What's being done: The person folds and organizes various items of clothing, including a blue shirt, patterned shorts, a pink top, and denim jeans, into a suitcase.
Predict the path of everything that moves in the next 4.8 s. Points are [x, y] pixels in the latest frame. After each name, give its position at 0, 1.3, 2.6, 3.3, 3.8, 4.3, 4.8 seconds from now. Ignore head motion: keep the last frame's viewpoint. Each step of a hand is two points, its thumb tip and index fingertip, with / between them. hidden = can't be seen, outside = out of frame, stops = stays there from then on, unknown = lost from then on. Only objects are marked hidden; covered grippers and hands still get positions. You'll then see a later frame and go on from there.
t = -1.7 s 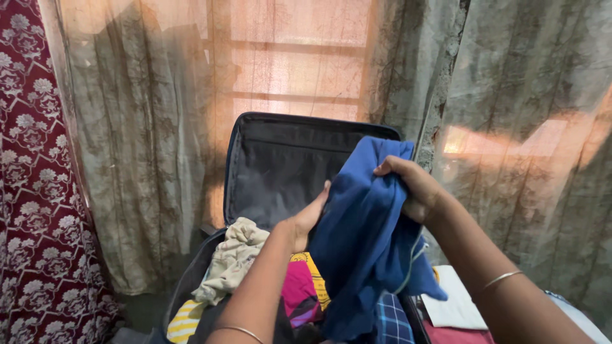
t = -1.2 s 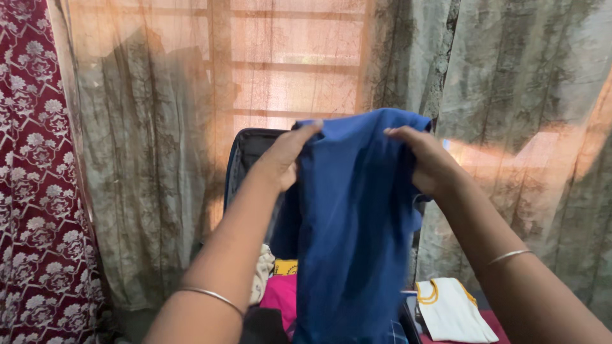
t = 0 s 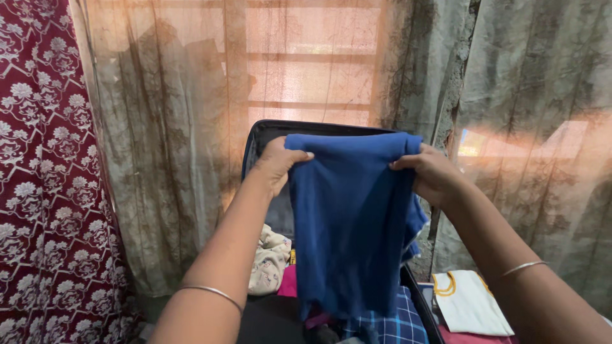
plain blue garment: [350, 220] [344, 235] [351, 238] [339, 230] [347, 243] [352, 220] [355, 194]
left hand: [313, 156]/[315, 140] [300, 162]/[314, 140] [348, 150]/[324, 155] [312, 140]/[316, 152] [341, 175]/[352, 188] [338, 188]/[344, 192] [337, 189]/[335, 173]
right hand: [392, 164]/[385, 150] [397, 195]/[423, 155] [349, 146]/[337, 152] [359, 157]/[349, 166] [384, 164]/[360, 185] [361, 168]/[352, 177] [363, 184]/[363, 170]

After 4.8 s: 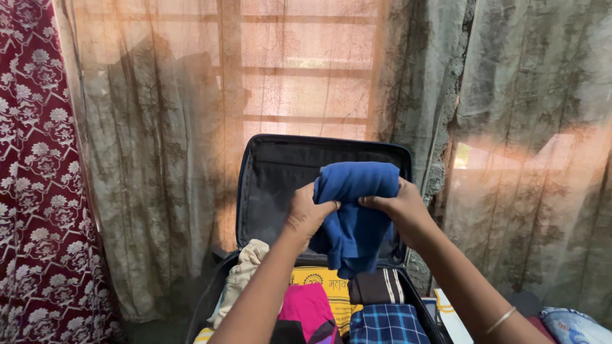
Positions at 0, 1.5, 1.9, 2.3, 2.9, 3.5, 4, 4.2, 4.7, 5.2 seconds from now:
plain blue garment: [357, 210] [370, 203] [351, 221] [401, 234] [489, 290] outside outside stops
left hand: [339, 206]/[335, 189] [317, 206]/[344, 203] [336, 205]/[352, 205] [357, 207]/[375, 206] [463, 280]/[444, 283] outside/[433, 324] [479, 333]/[465, 309] [478, 339]/[462, 310] [475, 340]/[462, 329] [316, 259]/[309, 259]
right hand: [365, 201]/[365, 187] [342, 240]/[320, 195] [361, 195]/[371, 177] [407, 210]/[390, 225] [483, 278]/[476, 282] outside/[499, 335] [480, 328]/[481, 304] [478, 331]/[479, 307] [465, 316]/[467, 314] [353, 255]/[348, 259]

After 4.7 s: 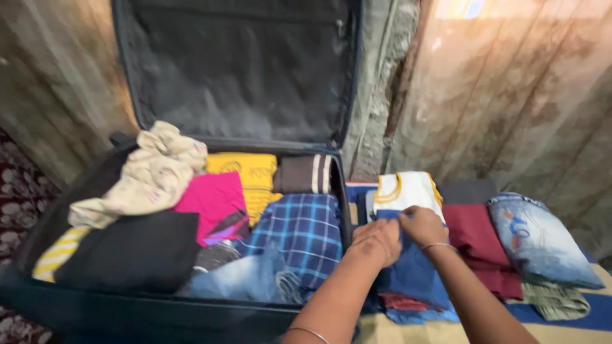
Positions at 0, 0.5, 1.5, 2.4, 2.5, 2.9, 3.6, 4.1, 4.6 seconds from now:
cream patterned shorts: [148, 177] [148, 177] [179, 162] [252, 172] [249, 168] [242, 193] [240, 177] [250, 200] [228, 188]
left hand: [397, 243]/[389, 231] [214, 163]/[212, 163] [174, 135]/[176, 127] [226, 69]/[250, 89] [218, 59]/[246, 83] [225, 143]/[226, 113] [152, 34]/[145, 30] [239, 74]/[226, 13] [152, 61]/[126, 46]
right hand: [400, 217]/[405, 214] [264, 158]/[261, 162] [208, 100]/[223, 94] [252, 155]/[258, 125] [269, 132]/[272, 133] [250, 74]/[262, 53] [282, 129]/[300, 115] [248, 48]/[247, 20] [290, 98]/[283, 81]

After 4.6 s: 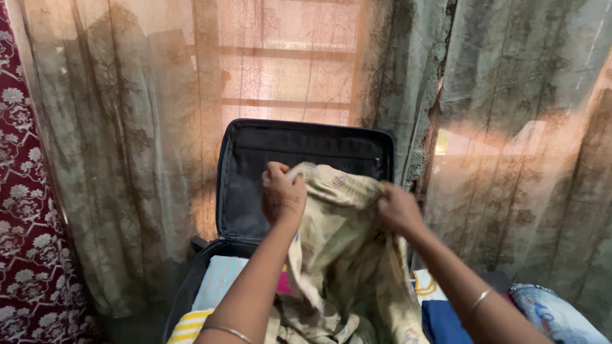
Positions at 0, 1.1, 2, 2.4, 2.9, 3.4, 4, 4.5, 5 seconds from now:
cream patterned shorts: [346, 258] [335, 263] [337, 286] [302, 270] [302, 244] [320, 186] [302, 250] [353, 238] [394, 218]
left hand: [300, 174]/[282, 165] [288, 224]/[285, 226] [286, 213]/[284, 223] [303, 175]/[313, 192] [263, 158]/[267, 152] [208, 134]/[222, 130] [228, 173]/[229, 175] [302, 196]/[295, 201] [332, 200]/[332, 208]
right hand: [381, 197]/[372, 186] [398, 184]/[392, 185] [361, 212]/[360, 218] [305, 195]/[301, 166] [326, 259]/[330, 244] [353, 200]/[357, 188] [317, 236]/[325, 238] [367, 149]/[355, 156] [419, 130]/[397, 130]

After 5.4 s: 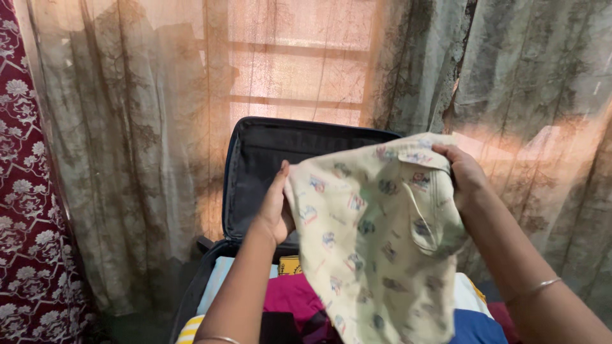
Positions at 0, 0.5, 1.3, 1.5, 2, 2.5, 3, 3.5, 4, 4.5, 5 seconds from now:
cream patterned shorts: [378, 234] [354, 221] [366, 222] [365, 230] [363, 233] [356, 241] [372, 245] [366, 241] [363, 235] [374, 249] [356, 218]
left hand: [284, 169]/[310, 175] [288, 154]/[286, 146] [295, 144]/[278, 121] [286, 146]/[279, 131] [294, 139]/[315, 143] [348, 169]/[359, 168] [358, 197]/[353, 179] [333, 162]/[350, 170] [341, 181]/[349, 178] [353, 206]/[357, 204] [348, 205]/[341, 183]
right hand: [432, 145]/[420, 148] [416, 161]/[416, 151] [440, 162]/[451, 137] [441, 165]/[451, 145] [436, 163]/[388, 167] [386, 168]/[371, 167] [398, 165]/[383, 164] [393, 174]/[375, 178] [410, 164]/[379, 171] [392, 180]/[372, 193] [376, 202]/[372, 193]

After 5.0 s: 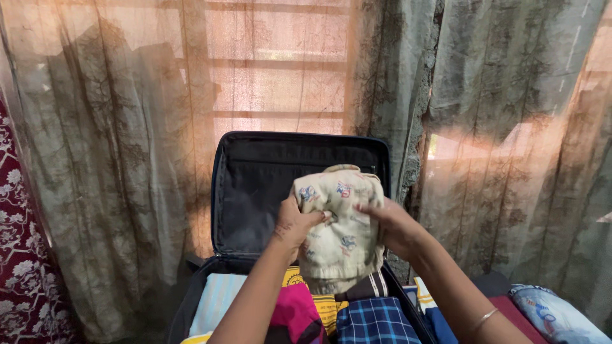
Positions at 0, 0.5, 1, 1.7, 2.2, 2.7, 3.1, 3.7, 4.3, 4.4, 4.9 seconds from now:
cream patterned shorts: [339, 227] [352, 212] [326, 209] [350, 215] [402, 244] [452, 262] [484, 263] [483, 272] [491, 275] stops
left hand: [330, 215]/[323, 194] [346, 212]/[331, 178] [333, 189]/[322, 186] [323, 213]/[320, 209] [380, 236]/[377, 233] [425, 254]/[402, 266] [464, 265]/[432, 256] [468, 283]/[456, 264] [465, 285]/[452, 273] [466, 294]/[452, 280] [419, 251]/[417, 253]
right hand: [357, 210]/[353, 201] [365, 185]/[368, 166] [317, 238]/[327, 190] [377, 211]/[367, 203] [416, 229]/[403, 239] [466, 264]/[453, 261] [507, 271]/[497, 262] [462, 269]/[464, 254] [465, 276]/[467, 261] [466, 277]/[469, 261] [432, 248]/[423, 249]

